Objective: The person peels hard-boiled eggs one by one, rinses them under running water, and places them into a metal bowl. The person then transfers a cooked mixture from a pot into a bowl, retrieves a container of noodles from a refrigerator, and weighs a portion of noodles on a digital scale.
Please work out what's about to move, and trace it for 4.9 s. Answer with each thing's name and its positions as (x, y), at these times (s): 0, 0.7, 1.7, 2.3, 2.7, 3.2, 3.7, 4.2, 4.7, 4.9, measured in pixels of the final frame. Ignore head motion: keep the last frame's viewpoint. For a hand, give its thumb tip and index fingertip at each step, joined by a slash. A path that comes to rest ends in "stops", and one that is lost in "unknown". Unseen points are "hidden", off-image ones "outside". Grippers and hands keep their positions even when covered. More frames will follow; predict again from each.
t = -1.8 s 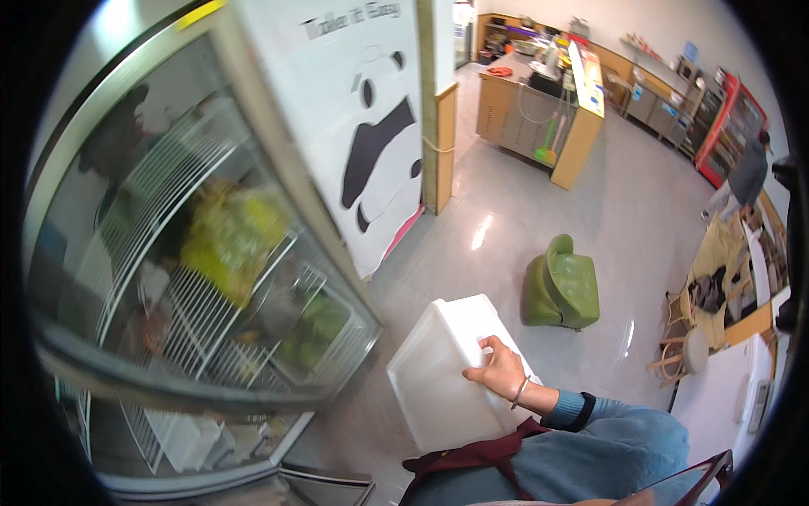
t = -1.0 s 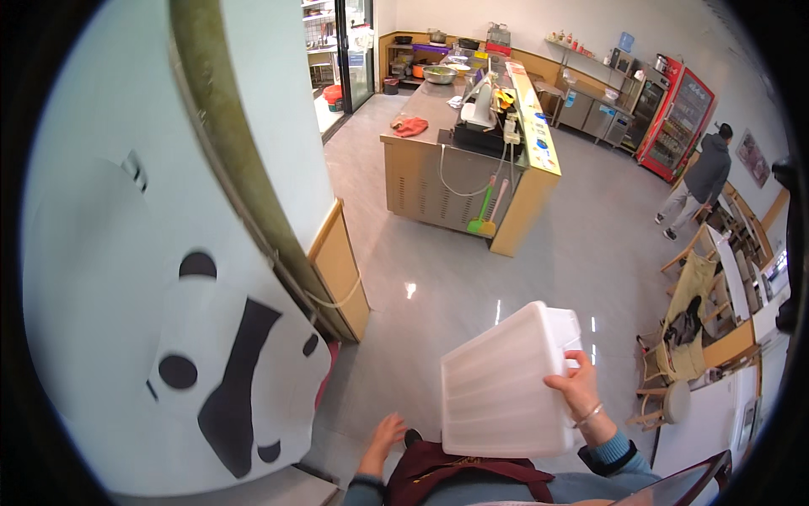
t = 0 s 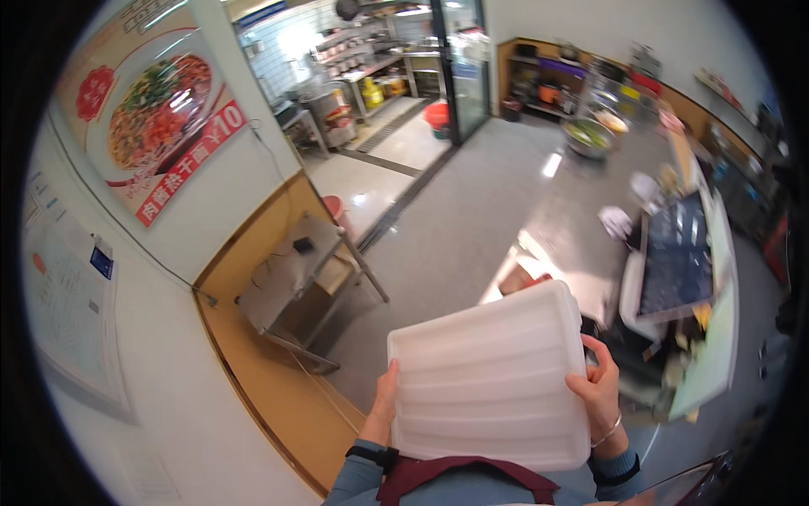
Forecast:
white plastic container: (490, 382) (419, 172) (327, 127) (277, 140) (259, 142) (257, 141) (259, 145) (253, 137) stops
white ribbed plastic lid: (487, 377) (428, 185) (328, 130) (276, 139) (259, 140) (258, 143) (237, 125) (227, 147) (238, 155) (229, 134)
left hand: (392, 363)/(404, 367) (374, 192)/(377, 209) (296, 148)/(298, 158) (249, 148)/(248, 155) (239, 138)/(237, 144) (249, 136)/(247, 141) (224, 128)/(223, 130) (229, 145)/(226, 145) (242, 159)/(241, 160) (236, 130)/(235, 130)
right hand: (569, 378)/(581, 340) (474, 137)/(469, 144) (350, 103)/(348, 108) (297, 119)/(295, 127) (278, 130)/(276, 138) (269, 138)/(267, 147) (265, 143)/(263, 152) (262, 136)/(264, 140) (264, 114)/(265, 118) (271, 116)/(272, 119)

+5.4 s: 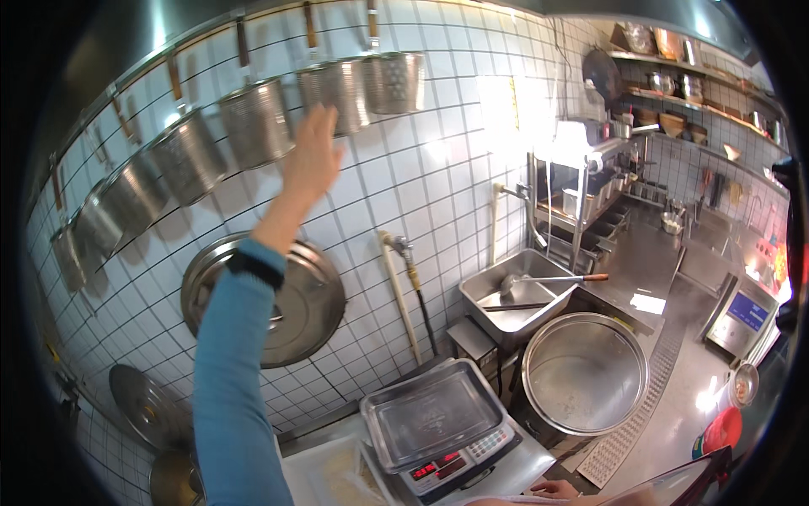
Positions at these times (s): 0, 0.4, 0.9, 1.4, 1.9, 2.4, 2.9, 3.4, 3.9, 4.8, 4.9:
white ribbed plastic lid: (266, 486) (271, 492) (277, 498) stops
mesh noodle strainer with wooden handle: (394, 82) (390, 85) (482, 165) (584, 392) (577, 413) stops
clear plastic bag of noodles: (350, 476) (350, 476) (350, 476) (350, 476) (350, 476) (350, 476) (350, 476) (358, 491) (357, 497) (352, 499) (351, 501)
left hand: (340, 146)/(330, 109) (397, 67)/(390, 55) (452, 197)/(459, 183) (565, 401)/(567, 399) (537, 475)/(538, 467) outside outside (357, 501)/(353, 496) outside outside outside
right hand: (531, 492)/(527, 489) (583, 457)/(578, 457) (643, 397)/(645, 380) (646, 377)/(639, 366) (607, 419)/(605, 420) (596, 429)/(594, 428) (568, 437)/(559, 431) (467, 471)/(476, 460) (519, 424)/(533, 405) (452, 492)/(446, 481) outside/(402, 503)

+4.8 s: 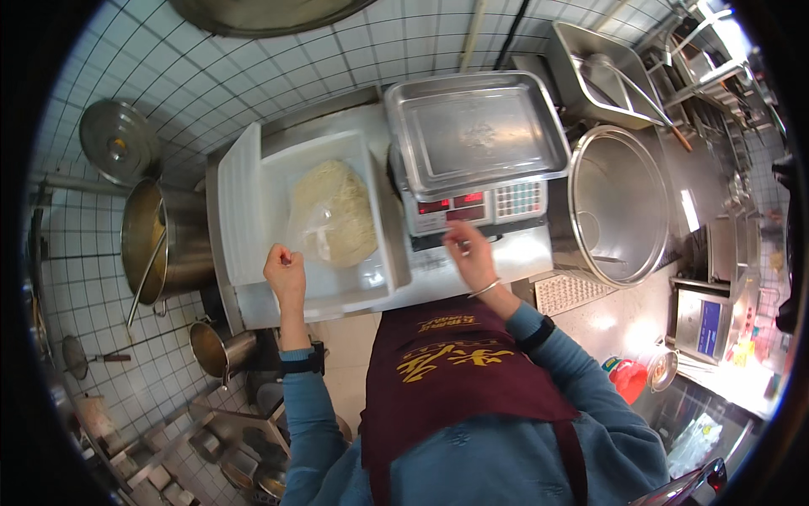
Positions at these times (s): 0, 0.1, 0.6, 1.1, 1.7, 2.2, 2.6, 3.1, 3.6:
clear plastic bag of noodles: (331, 215) (328, 218) (310, 220) (308, 214) (313, 214) (322, 213) (324, 214) (332, 224) (339, 226)
portion of pale noodles: hidden hidden hidden hidden hidden hidden (315, 201) (315, 219) (251, 194)
left hand: (294, 257)/(288, 262) (288, 262)/(283, 265) (272, 273)/(271, 264) (271, 199)/(260, 185) (312, 230)/(314, 226) (310, 209)/(307, 191) (309, 207)/(317, 199) (312, 219)/(305, 203) (225, 197)/(224, 163)
right hand: (451, 242)/(450, 224) (394, 260)/(390, 235) (367, 255)/(356, 229) (378, 248)/(371, 231) (370, 274)/(357, 265) (364, 283)/(353, 274) (366, 274)/(355, 267) (385, 265)/(372, 255) (434, 292)/(424, 278)

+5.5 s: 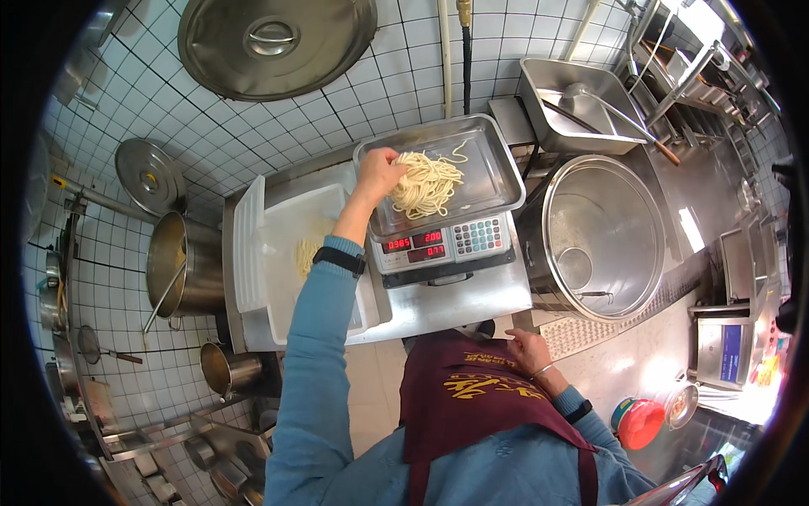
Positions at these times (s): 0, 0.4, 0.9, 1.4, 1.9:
small bunch of noodle strands: (407, 168) (412, 98) (351, 86) (254, 147) (276, 242)
left hand: (403, 167)/(399, 163) (403, 75)/(399, 69) (286, 9)/(299, 4) (187, 108)/(198, 96) (261, 240)/(268, 230)
right hand: (510, 342)/(508, 334) (509, 337)/(507, 328) (500, 338)/(497, 330) (462, 333)/(458, 327) (455, 335)/(452, 326)

